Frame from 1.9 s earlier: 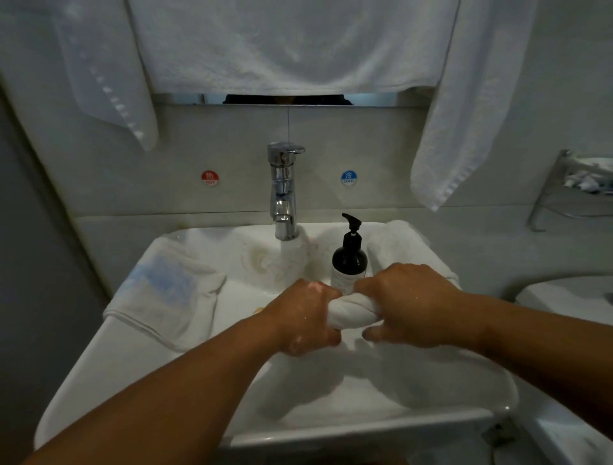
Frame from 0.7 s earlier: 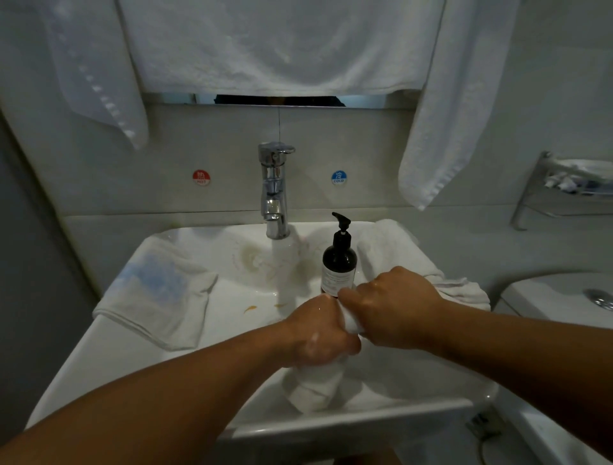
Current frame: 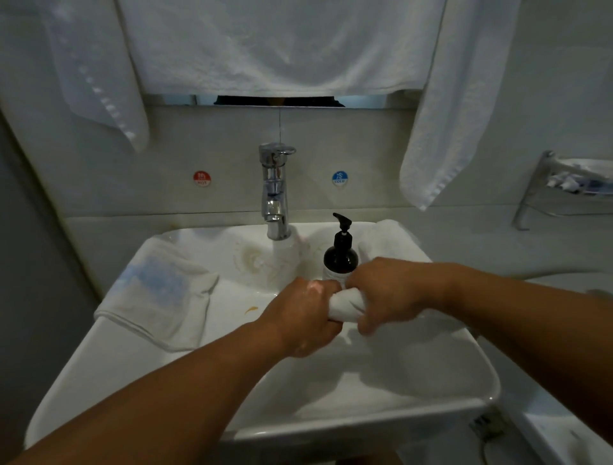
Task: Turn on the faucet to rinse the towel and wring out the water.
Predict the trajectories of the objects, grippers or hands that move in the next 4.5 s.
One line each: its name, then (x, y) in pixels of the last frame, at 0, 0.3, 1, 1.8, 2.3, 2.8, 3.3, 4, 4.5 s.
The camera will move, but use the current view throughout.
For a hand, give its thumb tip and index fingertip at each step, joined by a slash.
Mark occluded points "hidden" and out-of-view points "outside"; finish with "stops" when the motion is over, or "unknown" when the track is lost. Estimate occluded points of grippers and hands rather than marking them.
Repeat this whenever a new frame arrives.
white towel with small red mark: (346, 305) (341, 316) (347, 317) (339, 314) (341, 322) (342, 322) (341, 315) (338, 322) (341, 322)
left hand: (341, 317)/(347, 300) (342, 336)/(338, 319) (357, 345)/(351, 335) (339, 319)/(338, 304) (342, 345)/(344, 333) (343, 348)/(345, 332) (332, 332)/(342, 309) (335, 332)/(338, 326) (340, 348)/(343, 334)
right hand: (357, 336)/(356, 310) (352, 328)/(345, 304) (358, 315)/(356, 299) (347, 342)/(346, 319) (354, 333)/(350, 309) (344, 326)/(342, 303) (343, 333)/(340, 304) (341, 323)/(344, 315) (338, 319)/(339, 304)

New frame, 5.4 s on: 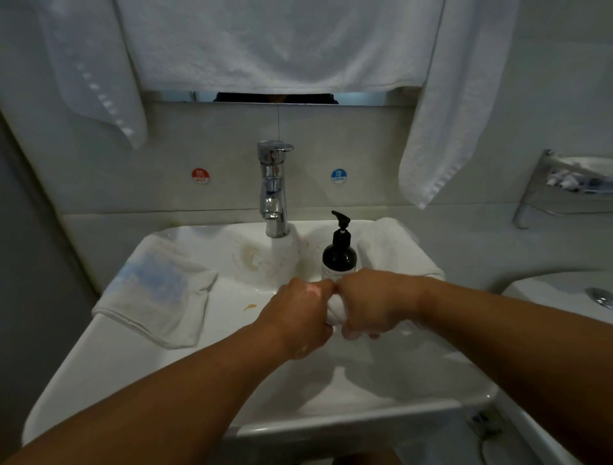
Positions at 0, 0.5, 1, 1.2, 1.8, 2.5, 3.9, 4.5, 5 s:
white towel with small red mark: (336, 310) (337, 317) (339, 314) (339, 314) (349, 302) (285, 214) (270, 217) (274, 212) (257, 210)
left hand: (332, 320)/(341, 296) (336, 334)/(337, 320) (342, 340)/(341, 323) (342, 340)/(341, 324) (314, 334)/(309, 313) (295, 256)/(294, 223) (249, 139)/(246, 143) (208, 122)/(232, 134) (178, 106)/(209, 133)
right hand: (343, 337)/(337, 314) (342, 314)/(340, 307) (347, 313)/(343, 302) (346, 314)/(343, 302) (367, 311)/(367, 284) (312, 183)/(301, 132) (292, 110)/(278, 136) (315, 112)/(306, 117) (309, 155)/(327, 143)

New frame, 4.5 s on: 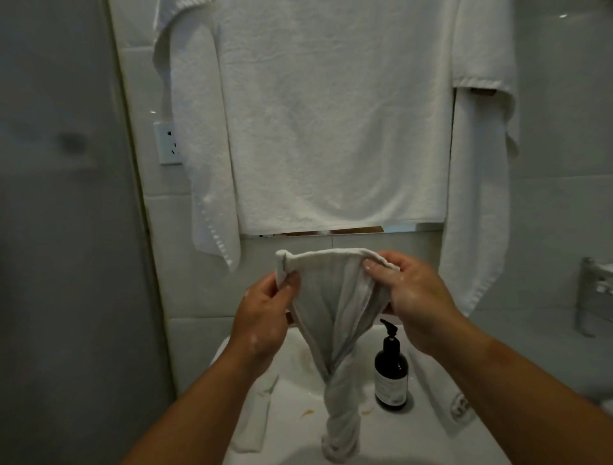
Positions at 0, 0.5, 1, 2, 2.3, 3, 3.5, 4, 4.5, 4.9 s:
white towel with small red mark: (337, 331) (325, 330) (334, 331) (336, 323) (339, 357) (346, 382) (350, 370) stops
left hand: (294, 269)/(308, 275) (277, 262)/(293, 274) (290, 265)/(301, 279) (343, 318)/(328, 319) (308, 314)/(311, 335) (310, 311)/(314, 321) (322, 330)/(316, 313) (322, 324)/(296, 296) (302, 307)/(309, 312) (324, 338)/(316, 295)
right hand: (363, 259)/(357, 264) (361, 291)/(373, 283) (351, 268)/(359, 263) (348, 307)/(349, 317) (373, 312)/(372, 315) (376, 329)/(369, 315) (368, 319)/(364, 313) (372, 326)/(365, 317) (376, 301)/(378, 314) (366, 348)/(365, 291)

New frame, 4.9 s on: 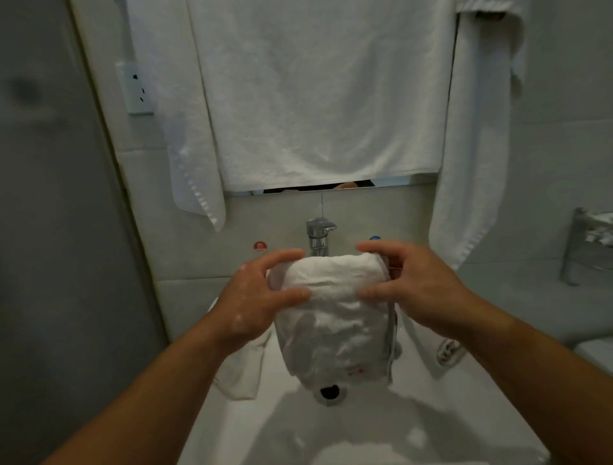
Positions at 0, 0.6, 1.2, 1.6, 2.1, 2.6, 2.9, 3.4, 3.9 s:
white towel with small red mark: (337, 319) (369, 294) (360, 312) (349, 312) (344, 313) (337, 337) (360, 333) (463, 396) (442, 299)
left hand: (312, 290)/(303, 248) (276, 255)/(288, 265) (340, 307)/(329, 290) (305, 258)/(310, 265) (301, 248)/(304, 255) (329, 242)/(332, 256) (346, 327)/(334, 309) (430, 366)/(415, 334) (446, 295)/(430, 258)
right hand: (355, 299)/(354, 243) (377, 225)/(372, 230) (374, 254)/(374, 258) (371, 251)/(378, 258) (377, 248)/(372, 263) (368, 276)/(356, 280) (364, 279)/(365, 283) (487, 338)/(483, 347) (478, 288)/(471, 268)

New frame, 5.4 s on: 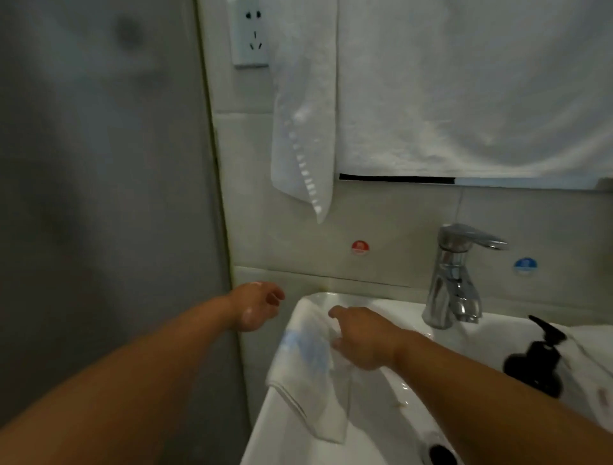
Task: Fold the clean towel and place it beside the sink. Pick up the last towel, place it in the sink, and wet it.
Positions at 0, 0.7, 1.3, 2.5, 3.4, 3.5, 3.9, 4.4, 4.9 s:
white towel with blue stain: (311, 364) (299, 361) (436, 438) outside outside outside outside outside outside
chrome faucet lever: (469, 238) (469, 238) (469, 238) (469, 238) (466, 225) stops
left hand: (275, 310)/(280, 296) (278, 313)/(269, 315) (401, 373)/(347, 365) outside/(387, 427) outside/(386, 413) outside/(386, 414) outside/(385, 413) outside/(386, 408) outside/(388, 408)
right hand: (333, 339)/(331, 317) (319, 329)/(324, 318) (507, 405)/(510, 393) (502, 298)/(528, 247) (477, 223)/(492, 205) (492, 243)/(514, 234) outside/(488, 426) outside/(510, 454) outside/(512, 455)

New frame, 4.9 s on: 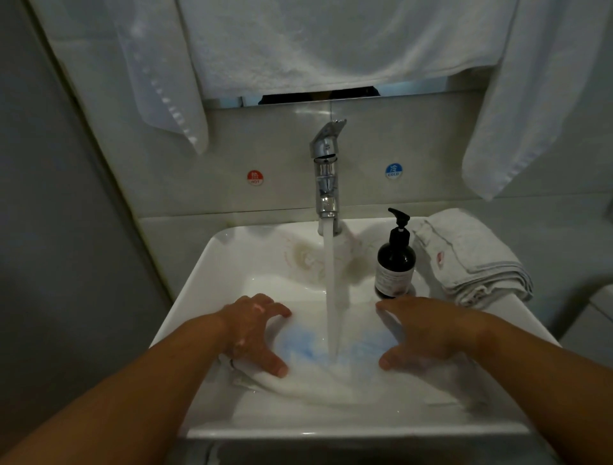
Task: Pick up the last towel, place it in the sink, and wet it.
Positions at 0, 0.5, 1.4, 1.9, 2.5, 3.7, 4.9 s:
white towel with blue stain: (343, 356) (343, 353) (329, 343) (338, 351) (323, 356) (324, 349) (336, 350)
left hand: (286, 372)/(292, 308) (282, 321)/(284, 304) (260, 294)/(266, 296) (321, 366)/(318, 303) (272, 367)/(296, 310) (302, 361)/(285, 299) (245, 362)/(281, 306)
right hand: (378, 360)/(382, 316) (383, 311)/(401, 317) (375, 315)/(379, 302) (364, 355)/(369, 316) (349, 395)/(343, 333) (351, 357)/(362, 306) (430, 370)/(416, 327)

